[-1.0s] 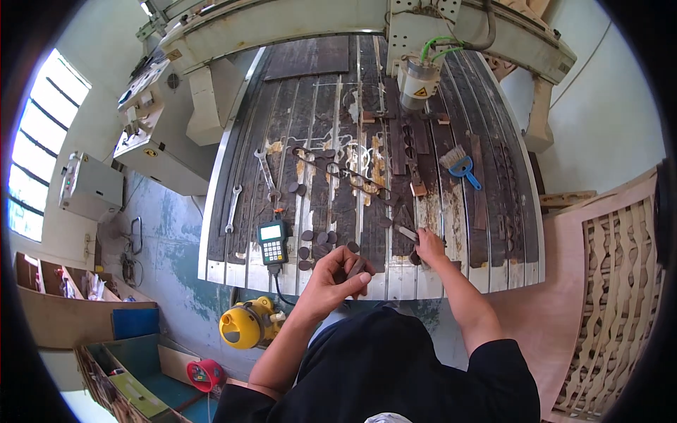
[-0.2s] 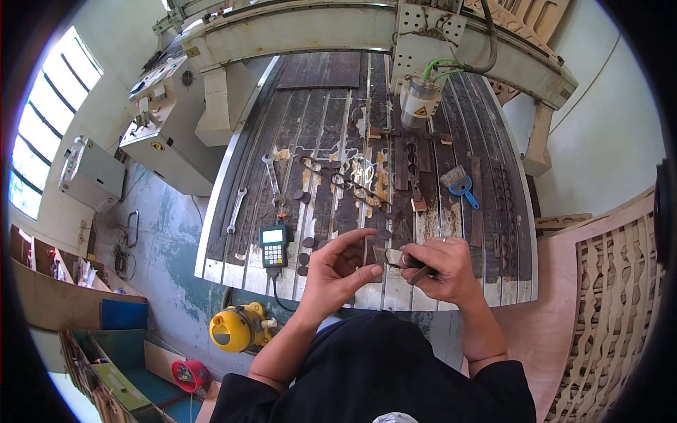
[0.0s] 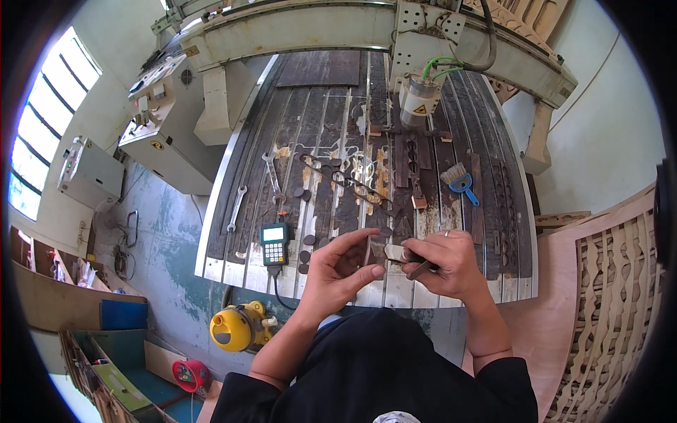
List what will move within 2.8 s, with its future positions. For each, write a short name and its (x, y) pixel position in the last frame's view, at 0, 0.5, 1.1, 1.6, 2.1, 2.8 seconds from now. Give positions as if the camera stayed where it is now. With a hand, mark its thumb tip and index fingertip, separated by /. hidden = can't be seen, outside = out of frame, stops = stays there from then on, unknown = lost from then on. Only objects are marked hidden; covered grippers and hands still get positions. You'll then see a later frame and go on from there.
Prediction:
dark round wooden disc: (367, 252) (361, 257) (362, 268) (356, 268) (321, 255) hidden
flat metal scraper blade: (401, 255) (398, 260) (401, 247) (390, 259) (382, 268) (388, 272)
left hand: (382, 269)/(376, 229) (374, 274)/(369, 238) (368, 285)/(364, 251) (344, 266)/(360, 252) (332, 255)/(330, 250) (341, 258)/(337, 254)
right hand: (406, 269)/(409, 248) (405, 273)/(407, 251) (397, 253)/(402, 245) (383, 272)/(392, 271) (386, 272)/(389, 267) (406, 276)/(412, 267)

